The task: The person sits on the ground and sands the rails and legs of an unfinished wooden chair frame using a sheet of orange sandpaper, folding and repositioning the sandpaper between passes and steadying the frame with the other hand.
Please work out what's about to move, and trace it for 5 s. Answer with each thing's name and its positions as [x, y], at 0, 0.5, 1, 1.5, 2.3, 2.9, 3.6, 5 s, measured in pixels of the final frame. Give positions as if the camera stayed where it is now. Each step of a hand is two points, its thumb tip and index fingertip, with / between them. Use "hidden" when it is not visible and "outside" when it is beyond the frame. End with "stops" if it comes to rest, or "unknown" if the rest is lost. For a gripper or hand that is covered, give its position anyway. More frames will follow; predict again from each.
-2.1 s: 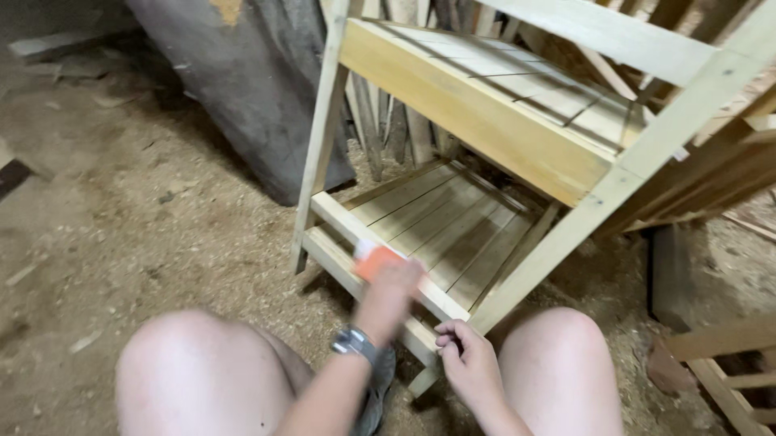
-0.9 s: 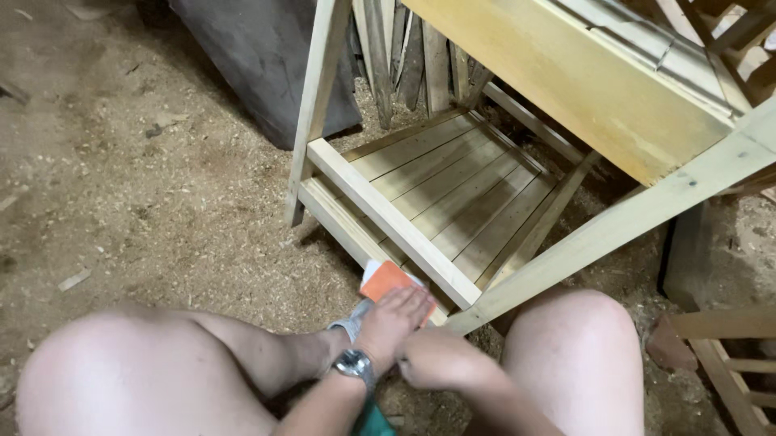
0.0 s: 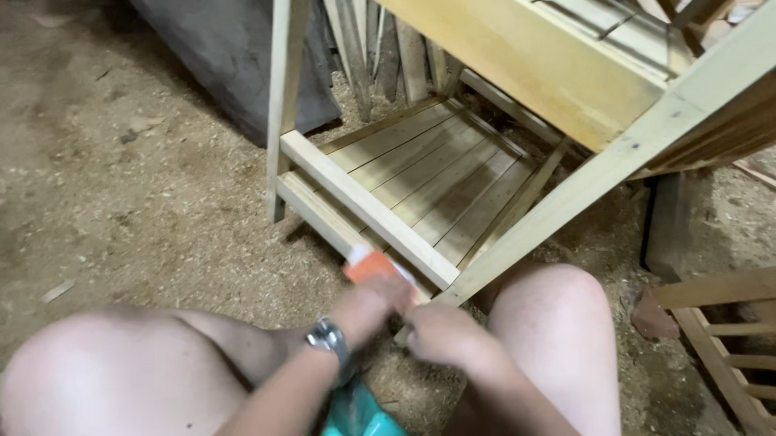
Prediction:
orange sandpaper sheet: [375, 269] [340, 247] [340, 253] [318, 231] [333, 245] [327, 223] [323, 225] [347, 266]
left hand: [391, 296]/[403, 282] [360, 266]/[372, 253] [361, 275]/[369, 256] [330, 248]/[344, 231] [319, 225]/[327, 222] [327, 206]/[312, 221] [326, 207]/[311, 221] [343, 234]/[351, 249]
right hand: [415, 339]/[419, 334] [413, 322]/[407, 311] [413, 315]/[408, 306] [412, 319]/[405, 302] [395, 284]/[388, 265] [391, 298]/[385, 281] [392, 297]/[385, 281] [376, 264]/[378, 246]

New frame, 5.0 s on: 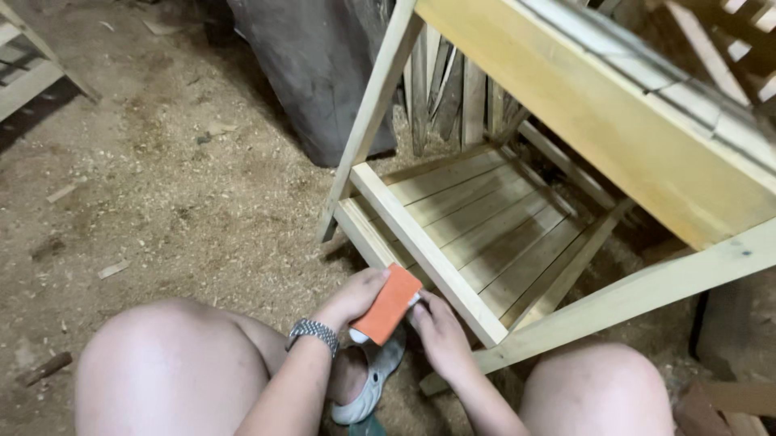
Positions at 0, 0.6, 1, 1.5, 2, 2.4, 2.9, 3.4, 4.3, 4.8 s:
orange sandpaper sheet: [387, 304] [383, 266] [348, 219] [369, 246] [352, 217] [362, 231] [392, 269] [365, 244] [380, 265] [375, 271]
left hand: [387, 270]/[392, 287] [401, 266]/[400, 266] [333, 221]/[345, 207] [350, 242]/[360, 228] [345, 229]/[348, 218] [356, 238]/[359, 231] [378, 264]/[379, 249] [356, 252]/[364, 244] [369, 263]/[382, 254] [373, 272]/[383, 262]
right hand: [418, 309]/[421, 290] [379, 293]/[381, 259] [399, 303]/[396, 281] [403, 305]/[394, 284] [402, 306]/[395, 289] [398, 314]/[394, 292] [411, 318]/[411, 278] [416, 326]/[415, 290] stops

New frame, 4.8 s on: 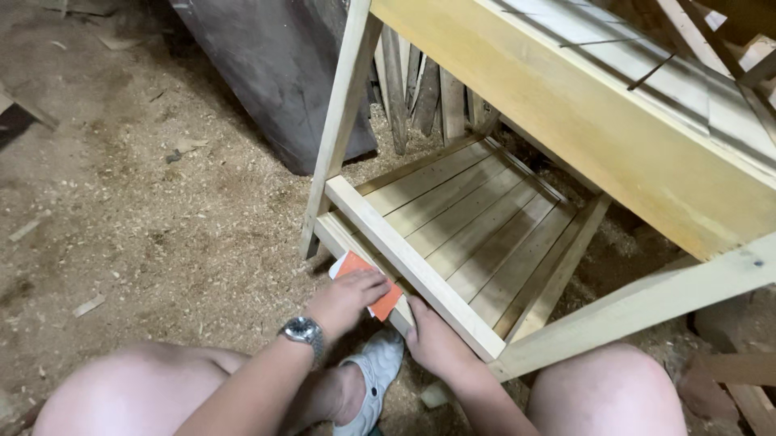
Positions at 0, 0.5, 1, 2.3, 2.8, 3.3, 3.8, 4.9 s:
orange sandpaper sheet: [365, 283] [333, 246] [340, 253] [373, 294] [365, 274] [372, 274] [380, 239] [322, 195]
left hand: [363, 285]/[373, 273] [345, 261]/[353, 255] [352, 261]/[358, 260] [377, 276]/[373, 274] [370, 251]/[365, 253] [349, 253]/[358, 256] [367, 257]/[347, 229] [314, 203]/[312, 198]
right hand: [412, 330]/[411, 300] [412, 330]/[412, 297] [412, 331]/[411, 299] [442, 306]/[437, 247] [420, 282]/[414, 215] [419, 280]/[413, 212] [421, 282]/[412, 211] [414, 290]/[411, 219]

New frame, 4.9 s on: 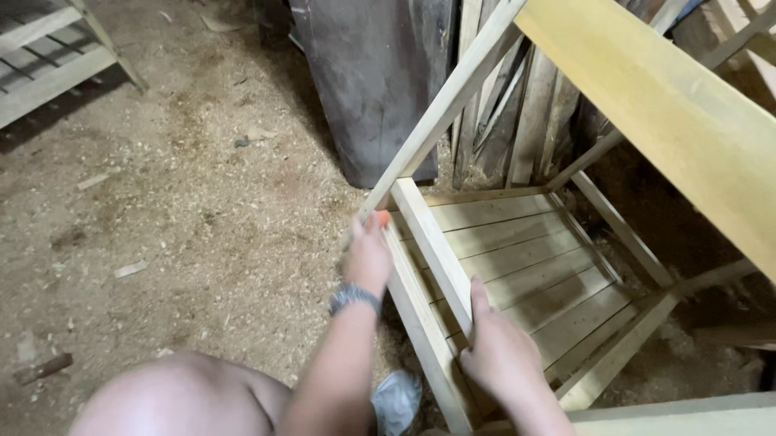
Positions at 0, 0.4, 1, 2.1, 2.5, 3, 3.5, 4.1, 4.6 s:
orange sandpaper sheet: [380, 220] [376, 224] [391, 227] [340, 299] [340, 299] [340, 299] [336, 294] [338, 290] [316, 244]
left hand: [380, 233]/[376, 226] [375, 240]/[372, 230] [389, 229]/[385, 230] [345, 218]/[349, 215] [318, 220]/[325, 212] [327, 295]/[328, 289] [347, 321]/[346, 304] [344, 297]/[343, 300] [318, 243]/[300, 218]
right hand: [474, 360]/[484, 279] [468, 360]/[481, 283] [472, 360]/[477, 283] [473, 366]/[481, 287] [451, 326]/[461, 259] [374, 317]/[374, 286] [358, 305]/[372, 280] [355, 307]/[356, 293] [429, 264]/[434, 235]

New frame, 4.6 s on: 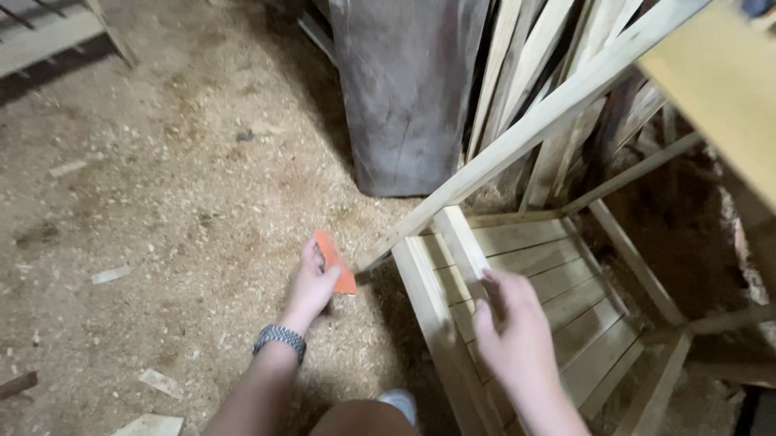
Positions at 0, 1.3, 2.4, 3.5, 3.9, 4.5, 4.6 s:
orange sandpaper sheet: [335, 264] [424, 208] [387, 245] [408, 234] [401, 233] [385, 246] [394, 236]
left hand: [338, 264]/[317, 233] [417, 232]/[411, 203] [388, 253]/[387, 230] [395, 249]/[395, 225] [395, 247]/[397, 225] [383, 256]/[389, 233] [396, 243]/[399, 223]
right hand: [479, 308]/[484, 276] [476, 319]/[498, 258] [479, 319]/[497, 257] [471, 303]/[479, 234] stops

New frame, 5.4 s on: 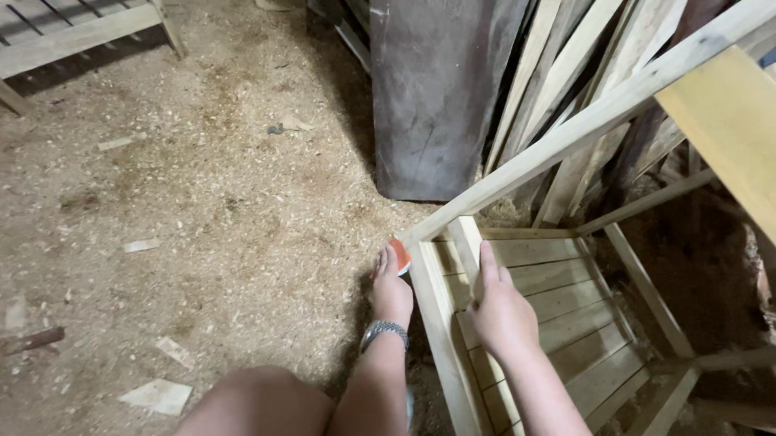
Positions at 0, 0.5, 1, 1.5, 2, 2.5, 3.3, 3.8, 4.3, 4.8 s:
orange sandpaper sheet: [399, 257] [390, 259] [398, 249] [406, 235] [392, 244] [392, 245] [390, 254] [408, 238] [421, 240] [424, 242]
left hand: [396, 272]/[393, 241] [391, 265]/[385, 241] [395, 258]/[395, 234] [400, 236]/[406, 228] [391, 253]/[387, 239] [394, 252]/[395, 229] [395, 255]/[390, 236] [426, 236]/[416, 226] [435, 253]/[426, 224] [440, 259]/[429, 225]

